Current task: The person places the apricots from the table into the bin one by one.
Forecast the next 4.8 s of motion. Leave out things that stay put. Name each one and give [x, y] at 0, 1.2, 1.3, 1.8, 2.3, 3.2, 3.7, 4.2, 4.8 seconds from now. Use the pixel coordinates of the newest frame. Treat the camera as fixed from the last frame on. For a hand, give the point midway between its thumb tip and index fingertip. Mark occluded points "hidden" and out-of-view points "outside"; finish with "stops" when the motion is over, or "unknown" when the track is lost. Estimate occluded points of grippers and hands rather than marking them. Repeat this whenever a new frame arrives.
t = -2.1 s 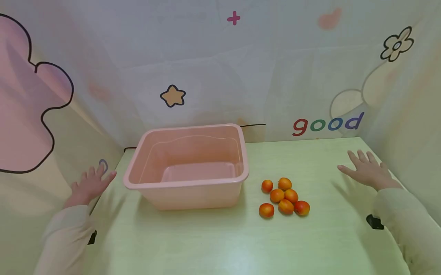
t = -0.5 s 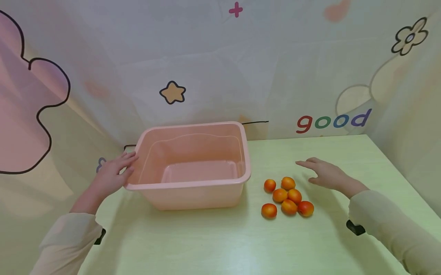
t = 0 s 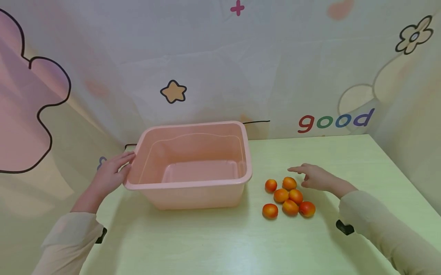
orange apricot: [289, 183] [285, 182] [286, 181] [290, 173] [289, 163] [264, 137] [241, 134] [217, 136] [204, 140]
right hand: [292, 175] [282, 179] [281, 178] [286, 171] [286, 163] [264, 137] [242, 135] [221, 136] [209, 141]

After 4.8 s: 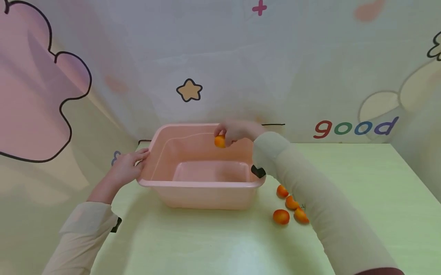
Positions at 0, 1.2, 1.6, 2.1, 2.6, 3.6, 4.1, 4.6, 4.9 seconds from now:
orange apricot: [220, 141] [218, 168] [225, 175] stops
right hand: [223, 142] [219, 163] [216, 156] [230, 143] [260, 138] [281, 172] [280, 181] [278, 186] [278, 189]

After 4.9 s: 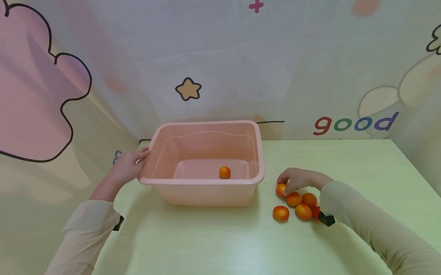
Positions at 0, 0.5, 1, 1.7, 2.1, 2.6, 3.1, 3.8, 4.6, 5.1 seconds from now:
red-orange apricot: [282, 190] [281, 183] [282, 169] [271, 146] [256, 139] [234, 139] [220, 143] [214, 151] [211, 162] [210, 167]
right hand: [277, 186] [278, 181] [280, 170] [270, 149] [257, 143] [237, 141] [224, 145] [217, 152] [213, 159] [212, 166]

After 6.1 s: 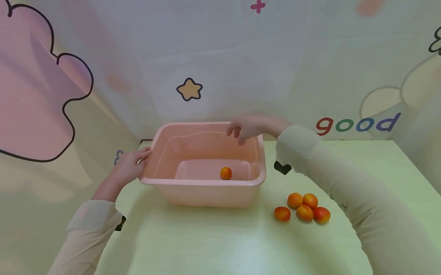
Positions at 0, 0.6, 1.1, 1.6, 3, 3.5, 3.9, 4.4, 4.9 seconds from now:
orange apricot: [295, 200] [295, 200] [295, 200] [295, 200] [291, 200] [288, 198] [292, 187] [294, 172] [285, 156]
right hand: [234, 140] [268, 150] [286, 168] [290, 184] [287, 197] [283, 195] [287, 186] [289, 172] [280, 157]

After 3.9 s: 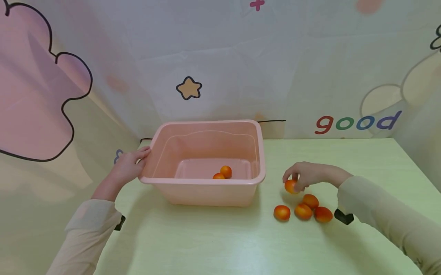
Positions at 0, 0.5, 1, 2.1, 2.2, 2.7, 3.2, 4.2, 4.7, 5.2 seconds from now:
orange apricot: [291, 186] [294, 171] [284, 155] [233, 142] [230, 142] [216, 144] [214, 149] [212, 164] [219, 167] [219, 167]
right hand: [287, 185] [289, 171] [280, 156] [234, 143] [230, 144] [217, 145] [214, 149] [211, 162] [209, 160] [218, 147]

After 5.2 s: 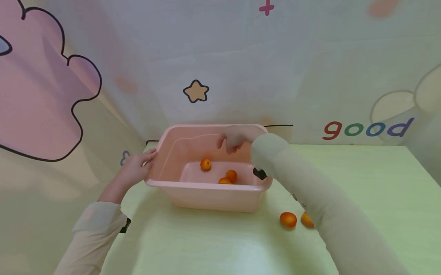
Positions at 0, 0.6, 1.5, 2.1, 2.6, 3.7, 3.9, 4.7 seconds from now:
red-orange apricot: [288, 220] [288, 220] [288, 220] [288, 220] [288, 220] [287, 212] [288, 206] [293, 182]
right hand: [224, 151] [249, 147] [286, 180] [285, 204] [284, 212] [283, 208] [283, 202] [288, 179]

